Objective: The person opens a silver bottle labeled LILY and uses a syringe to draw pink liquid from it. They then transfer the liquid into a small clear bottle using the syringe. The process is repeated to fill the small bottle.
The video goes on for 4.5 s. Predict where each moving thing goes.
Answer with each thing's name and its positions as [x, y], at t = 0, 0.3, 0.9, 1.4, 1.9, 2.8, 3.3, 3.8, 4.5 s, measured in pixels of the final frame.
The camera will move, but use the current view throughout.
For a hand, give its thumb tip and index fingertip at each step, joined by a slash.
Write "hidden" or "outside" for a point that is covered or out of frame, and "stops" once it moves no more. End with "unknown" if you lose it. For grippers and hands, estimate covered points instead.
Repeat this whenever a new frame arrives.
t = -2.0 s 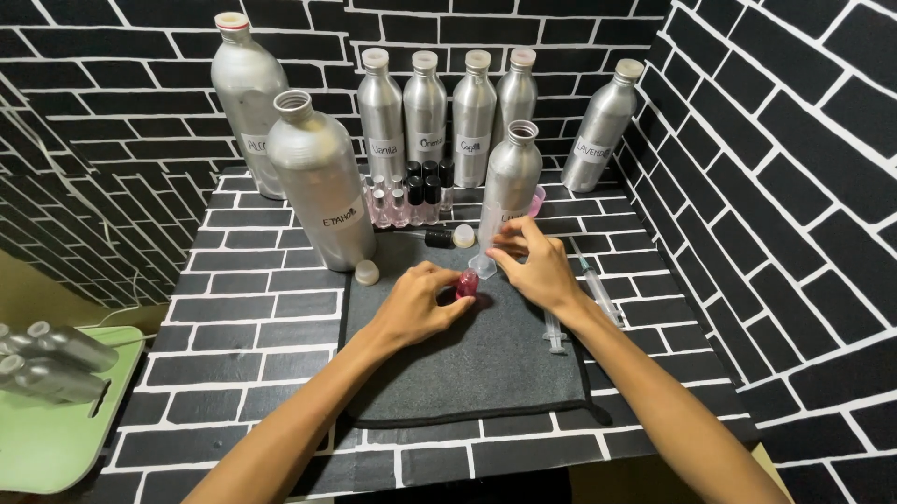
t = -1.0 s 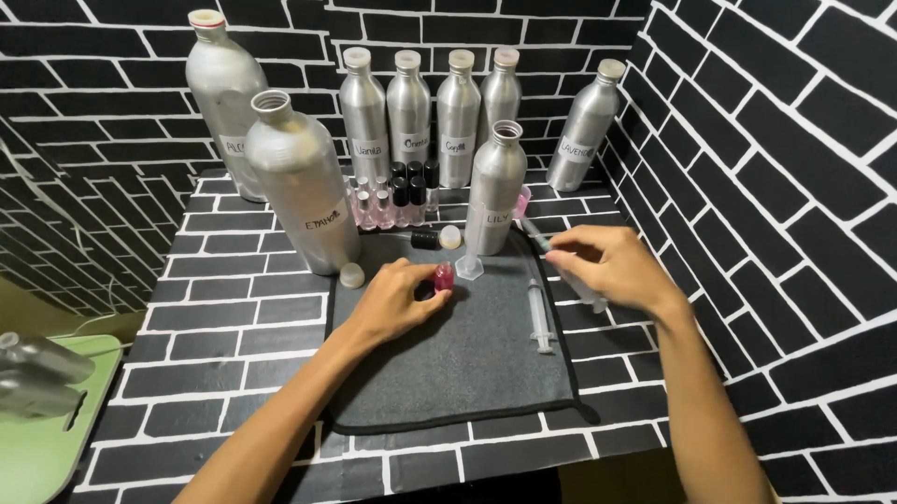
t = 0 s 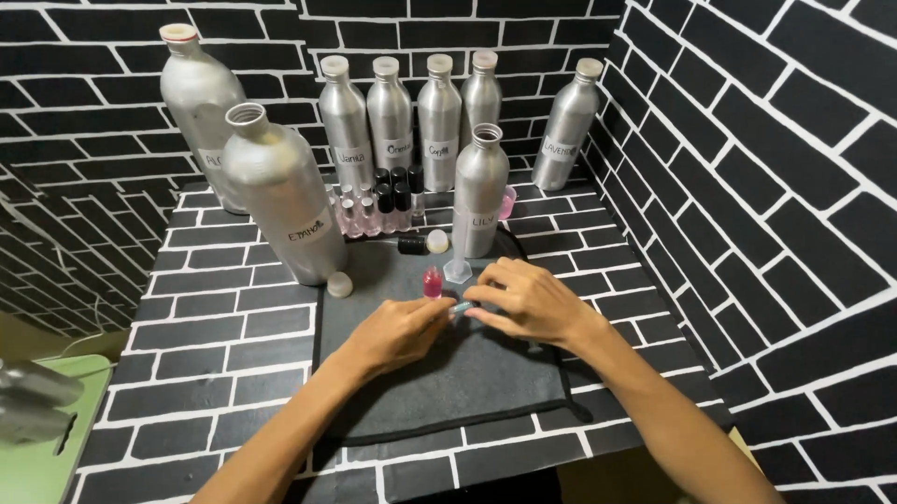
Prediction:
small clear bottle of pink liquid: [432, 283] [432, 283] [432, 283] [432, 283] [432, 283] [433, 282] [432, 284] [433, 283] [442, 299]
syringe with green needle hub: [484, 301] [485, 302] [513, 287] [524, 287] [530, 274] [546, 273] [539, 248] [556, 255] [559, 247]
clear needle cap: [448, 312] [454, 314] [456, 311] [450, 299] [473, 289] hidden hidden hidden hidden
left hand: [443, 317]/[452, 309] [439, 320]/[450, 314] [439, 322]/[455, 310] [443, 311]/[428, 323] [448, 314]/[424, 320] [432, 302]/[421, 272] [431, 301]/[425, 284] [432, 302]/[425, 286] [447, 318]/[440, 296]
right hand: [472, 310]/[468, 299] [466, 312]/[468, 311] [475, 311]/[466, 294] [478, 305]/[467, 283] [488, 288]/[487, 283] [525, 281]/[524, 273] [528, 250]/[513, 244] [524, 261]/[531, 208] [557, 217]/[528, 249]

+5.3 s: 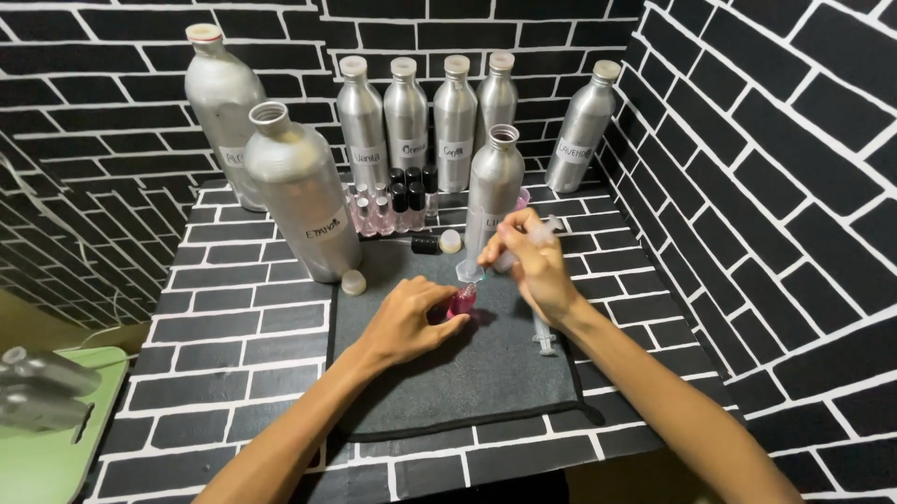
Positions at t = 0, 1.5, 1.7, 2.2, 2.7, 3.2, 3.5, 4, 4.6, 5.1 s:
syringe with green needle hub: [521, 246] [492, 241] [493, 241] [495, 248] [518, 244] [512, 249] [511, 244] stops
right hand: [502, 225]/[502, 231] [508, 212]/[486, 221] [512, 209]/[488, 216] [522, 210]/[500, 215] [552, 207]/[536, 208] [540, 208]/[515, 215] [541, 204]/[521, 204] [551, 203]/[527, 205] [550, 203]/[523, 189] [542, 201]/[526, 199]

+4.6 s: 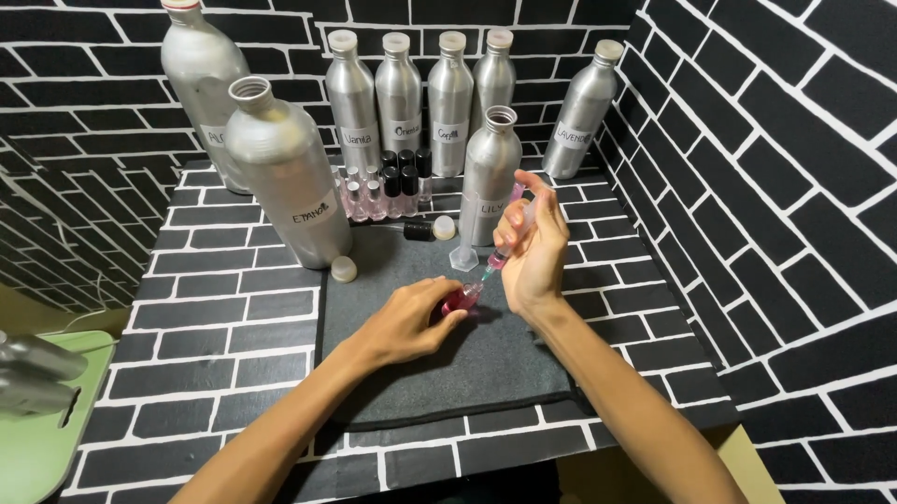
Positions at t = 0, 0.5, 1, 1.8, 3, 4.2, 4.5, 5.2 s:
small clear bottle of pink liquid: [461, 300] [459, 294] [471, 303] [486, 309] [479, 308] [461, 298] stops
syringe with green needle hub: [514, 231] [510, 228] [521, 228] [529, 234] [537, 233] [555, 229] [559, 232] [561, 235]
left hand: [463, 316]/[465, 291] [462, 314]/[463, 289] [476, 320]/[476, 294] [491, 330]/[491, 305] [484, 325]/[485, 302] [470, 318]/[472, 296] stops
right hand: [548, 189]/[521, 175] [540, 188]/[523, 185] [554, 195]/[513, 186] [560, 182]/[535, 184] [580, 179]/[552, 180] [615, 186]/[552, 227] [618, 194]/[557, 229] [616, 197]/[555, 232]

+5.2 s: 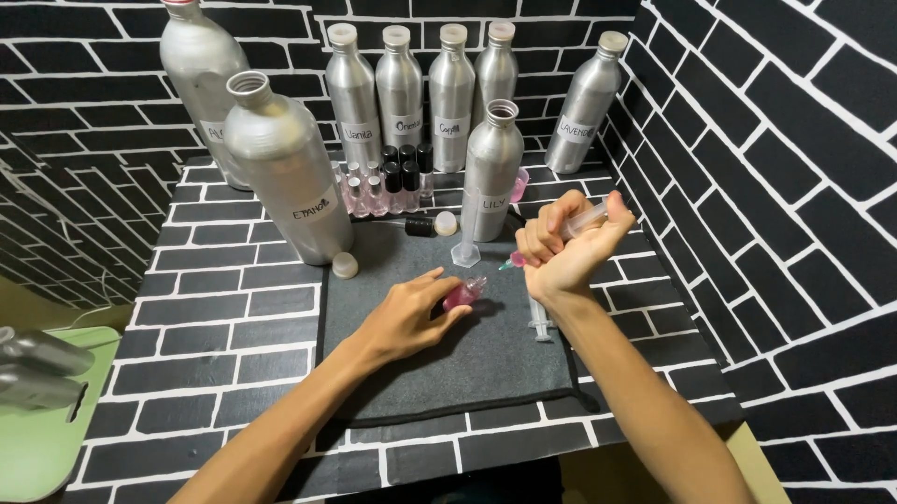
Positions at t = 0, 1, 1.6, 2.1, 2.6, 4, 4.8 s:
syringe with green needle hub: [563, 231] [564, 233] [563, 234] [558, 235] [544, 229] stops
left hand: [469, 313]/[469, 290] [469, 312]/[467, 286] [467, 311]/[467, 288] [469, 313]/[469, 289] [466, 313]/[464, 289] [480, 321]/[481, 303] [480, 321]/[483, 301]
right hand: [620, 192]/[557, 227] [612, 193]/[564, 227] [609, 198]/[566, 227] [602, 201]/[567, 225] [592, 195]/[554, 215] [584, 188]/[550, 201] [591, 190]/[546, 207]

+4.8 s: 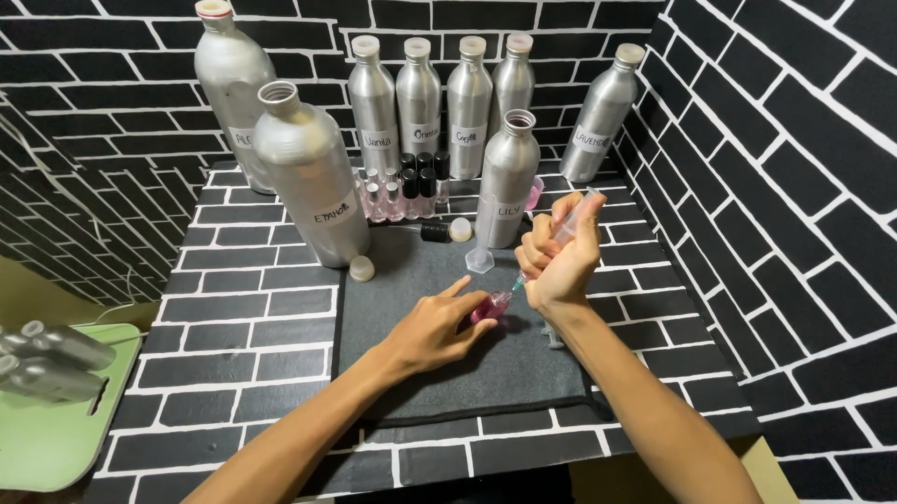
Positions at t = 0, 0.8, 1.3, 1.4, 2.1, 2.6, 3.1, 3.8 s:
syringe with green needle hub: [559, 237] [557, 238] [556, 236] [550, 231] [539, 243] [550, 240] [552, 240] [558, 231]
right hand: [607, 199]/[562, 215] [608, 198]/[551, 213] [603, 197]/[550, 213] [589, 198]/[543, 214] [563, 192]/[539, 184] [587, 188]/[557, 175] [592, 188]/[557, 177] [612, 186]/[571, 177]

